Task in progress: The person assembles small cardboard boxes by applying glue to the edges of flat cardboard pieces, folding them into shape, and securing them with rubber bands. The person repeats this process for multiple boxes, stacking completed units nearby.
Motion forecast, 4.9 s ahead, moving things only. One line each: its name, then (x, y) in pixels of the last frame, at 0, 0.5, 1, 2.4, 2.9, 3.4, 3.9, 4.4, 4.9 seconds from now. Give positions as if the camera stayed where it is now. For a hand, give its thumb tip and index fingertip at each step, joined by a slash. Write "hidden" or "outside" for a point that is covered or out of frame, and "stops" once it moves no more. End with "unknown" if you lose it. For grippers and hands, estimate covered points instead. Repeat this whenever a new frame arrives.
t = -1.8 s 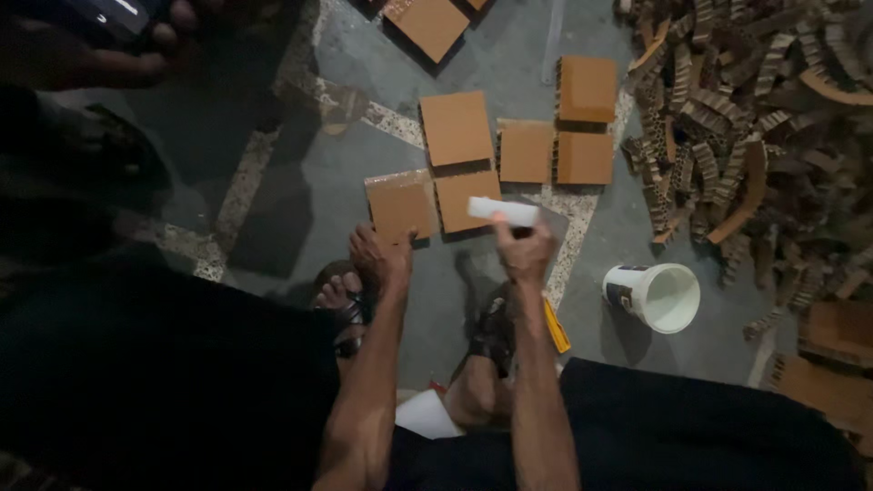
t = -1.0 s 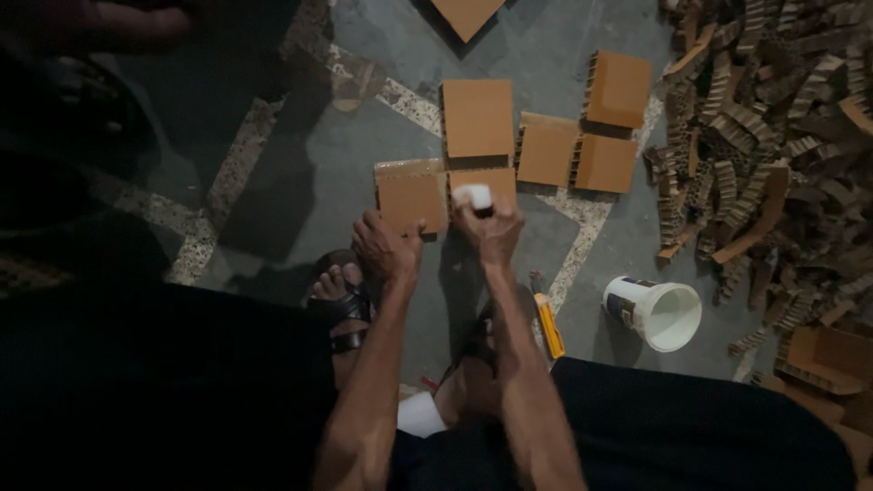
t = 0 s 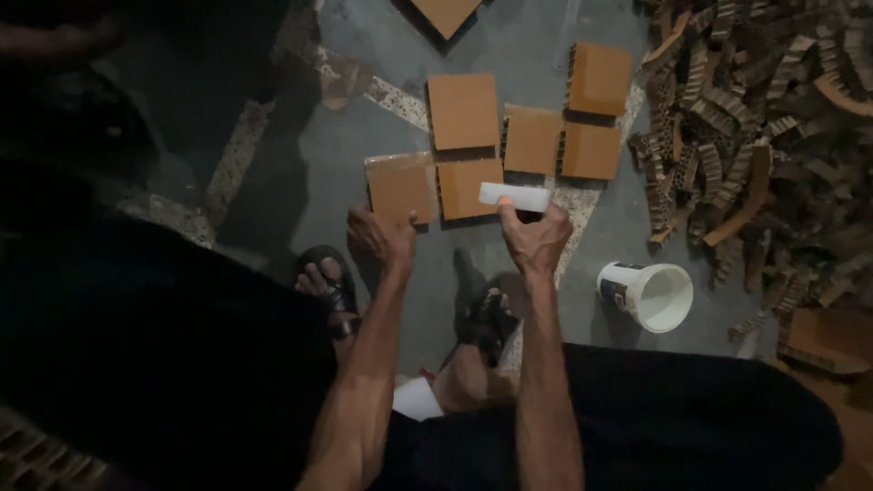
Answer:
white glue spreader: (514, 198) (675, 262) (677, 305) (469, 165) (481, 102) (471, 123) (518, 173) (465, 179) (437, 143)
three-panel honeycomb cardboard piece: (445, 161) (449, 166) (456, 183) (443, 179) (444, 183) (446, 182) (428, 173) (402, 162) (400, 165)
left hand: (415, 217)/(366, 215) (420, 215)/(365, 208) (419, 220)/(365, 195) (415, 220)/(371, 193) (422, 227)/(376, 192) (420, 224)/(372, 190) (398, 160)/(359, 107) (432, 228)/(419, 203) (415, 233)/(421, 211)
right hand: (506, 203)/(519, 198) (665, 264)/(668, 269) (672, 304)/(679, 319) (461, 165)/(477, 158) (471, 102)/(480, 96) (467, 127)/(473, 125) (506, 173)/(517, 166) (456, 181)/(465, 164) (427, 139)/(433, 129)

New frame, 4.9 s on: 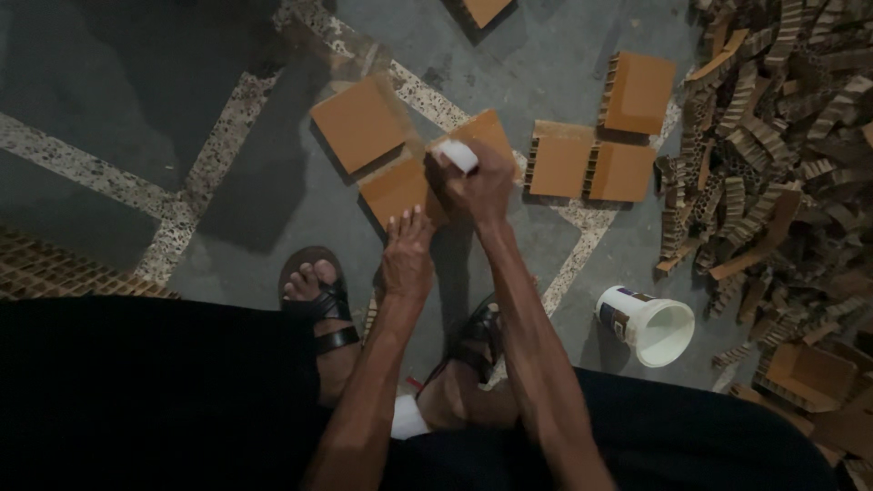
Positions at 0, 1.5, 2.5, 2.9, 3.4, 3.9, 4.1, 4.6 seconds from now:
white glue spreader: (457, 154) (516, 223) (627, 325) (608, 330) (597, 322) stops
three-panel honeycomb cardboard piece: (409, 166) (416, 165) (407, 159) (389, 149) (396, 160) (435, 201) (436, 201) (441, 206)
left hand: (417, 243)/(427, 220) (415, 246)/(429, 220) (385, 212)/(347, 197) (374, 214)/(329, 190) (388, 216)/(326, 196) (431, 256)/(377, 231) (433, 251)/(371, 215) (441, 151)/(414, 116)
right hand: (447, 152)/(456, 141) (502, 227)/(514, 220) (603, 318)/(609, 317) (595, 317)/(596, 325) (504, 238)/(529, 228) (474, 229)/(510, 207) (464, 237)/(485, 221) (470, 231)/(489, 222)

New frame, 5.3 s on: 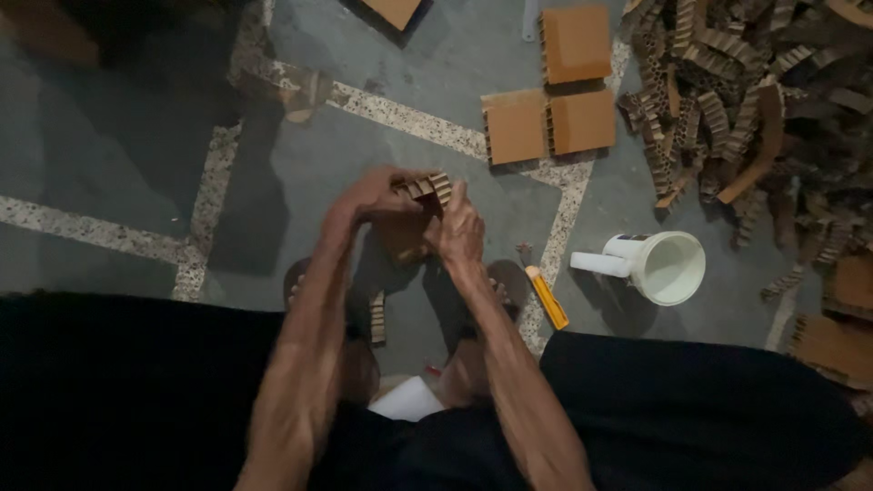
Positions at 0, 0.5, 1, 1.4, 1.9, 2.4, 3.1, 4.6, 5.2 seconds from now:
three-panel honeycomb cardboard piece: (419, 211) (412, 214) (416, 214) (438, 225) (434, 221) (432, 223) (430, 220) (440, 227) (440, 227)
left hand: (415, 209)/(430, 175) (405, 204)/(426, 171) (423, 203)/(422, 170) (441, 198)/(430, 167) (437, 193)/(428, 167) (443, 197)/(425, 170) (440, 193)/(425, 167) (513, 226)/(510, 221) (509, 228)/(510, 209)
right hand: (437, 211)/(452, 193) (427, 214)/(446, 192) (435, 196)/(444, 187) (487, 220)/(489, 202) (530, 231)/(533, 225) (511, 231)/(516, 227) (512, 231)/(513, 223) (549, 220)/(549, 211) (552, 222)/(540, 220)

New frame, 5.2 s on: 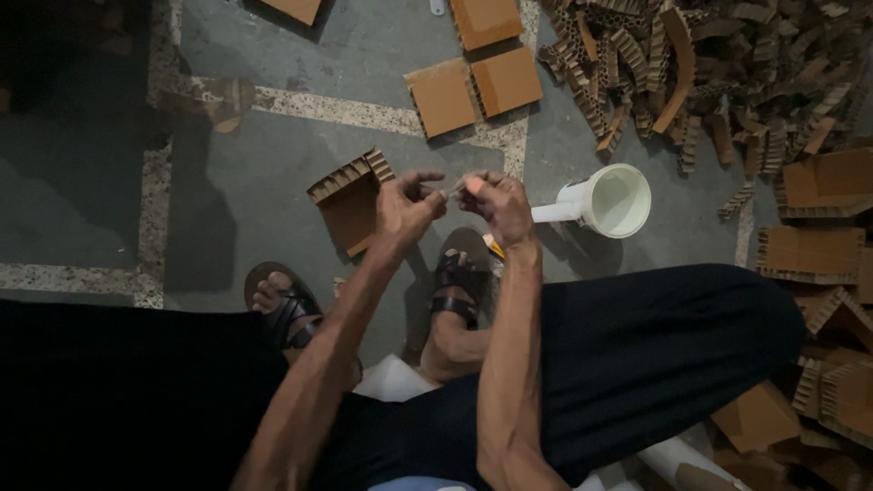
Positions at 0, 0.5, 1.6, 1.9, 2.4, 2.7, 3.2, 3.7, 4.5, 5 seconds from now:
three-panel honeycomb cardboard piece: (351, 202) (351, 202) (347, 206) (364, 199) (375, 200) (340, 186) (314, 188) (310, 248) (302, 255) (305, 262)
thin rubber band: (452, 194) (423, 181) (361, 214) hidden hidden hidden (339, 181) (351, 230) (359, 228) (360, 237)
left hand: (439, 195)/(437, 178) (381, 199)/(374, 160) (328, 193)/(267, 179) (391, 191)/(306, 143) (381, 196)/(316, 153) (414, 219)/(367, 189) (270, 184)/(294, 176) (281, 196)/(325, 209) (319, 212)/(328, 199) (316, 217)/(330, 206)
right hand: (473, 178)/(464, 180) (458, 180)/(456, 174) (384, 208)/(382, 169) (409, 235)/(407, 187) (393, 226)/(406, 207) (384, 207)/(378, 202) (426, 190)/(424, 156) (350, 346)/(403, 151) (333, 316)/(382, 162) (329, 311)/(385, 162)

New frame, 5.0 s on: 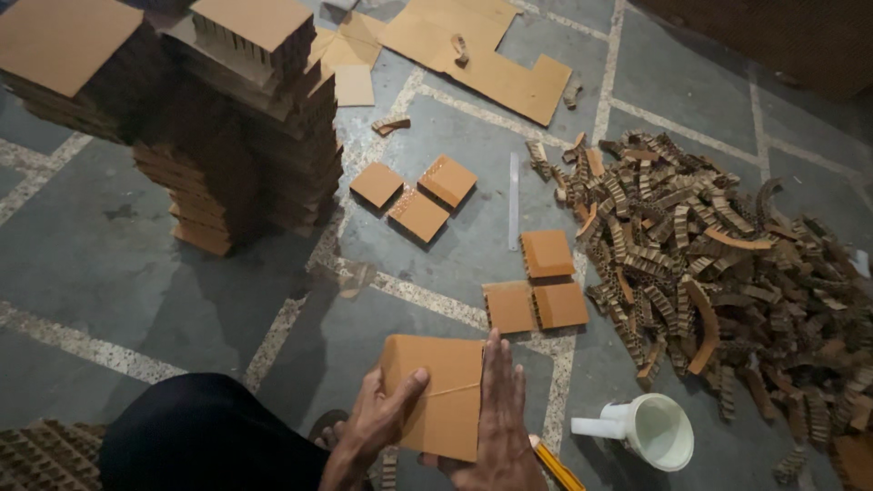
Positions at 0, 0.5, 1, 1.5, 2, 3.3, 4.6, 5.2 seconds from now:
three-panel honeycomb cardboard piece: (436, 396) (438, 388) (438, 387) (446, 383) (444, 385) (433, 370) (442, 366) (436, 352)
thin rubber band: (452, 391) (455, 385) (457, 384) (467, 379) (466, 381) (452, 366) (460, 373) (453, 353)
left hand: (422, 368)/(426, 363) (426, 365)/(427, 357) (428, 368)/(426, 359) (436, 367)/(426, 346) (435, 368)/(430, 351) (425, 356)/(426, 349) (428, 353)/(424, 342) (396, 348)/(408, 338)
right hand: (415, 450)/(490, 339) (448, 479)/(497, 339) (423, 460)/(494, 341) (440, 453)/(502, 330) (430, 463)/(505, 331) (443, 462)/(489, 338) (455, 423)/(510, 342) (522, 408)/(557, 351)

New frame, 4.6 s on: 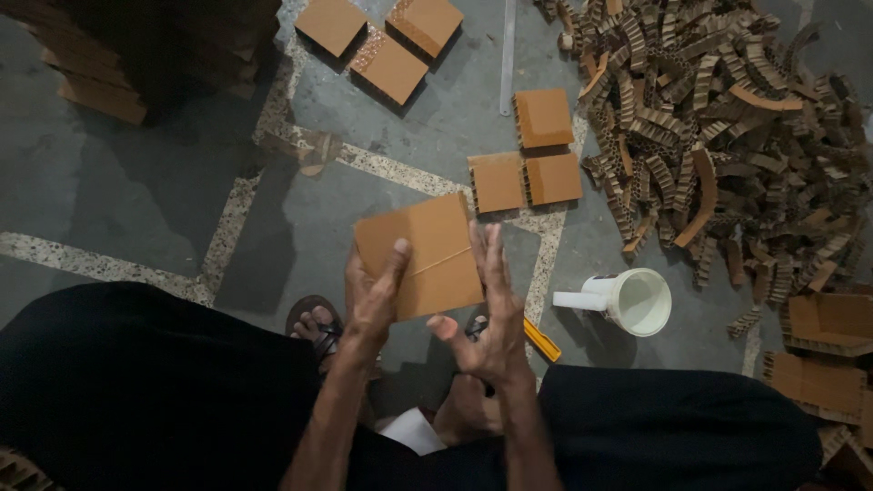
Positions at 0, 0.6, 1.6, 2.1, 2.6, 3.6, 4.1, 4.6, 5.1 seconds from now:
three-panel honeycomb cardboard piece: (419, 255) (412, 240) (440, 245) (443, 250) (444, 252) (433, 236) (436, 239) (436, 229) (426, 215)
thin rubber band: (439, 262) (431, 240) (459, 245) (461, 251) (465, 255) (446, 235) (451, 239) (454, 226) (443, 210)
left hand: (403, 240)/(399, 228) (365, 236)/(380, 224) (410, 270)/(407, 234) (413, 279)/(403, 240) (417, 282)/(406, 239) (408, 264)/(393, 228) (410, 263)/(396, 226) (421, 252)/(384, 212) (409, 233)/(364, 197)
right hand: (434, 316)/(497, 227) (509, 300)/(551, 237) (447, 294)/(480, 230) (517, 269)/(518, 234) (542, 269)/(510, 233) (435, 289)/(440, 258) (487, 263)/(453, 247) (438, 283)/(427, 249) (432, 263)/(419, 239)

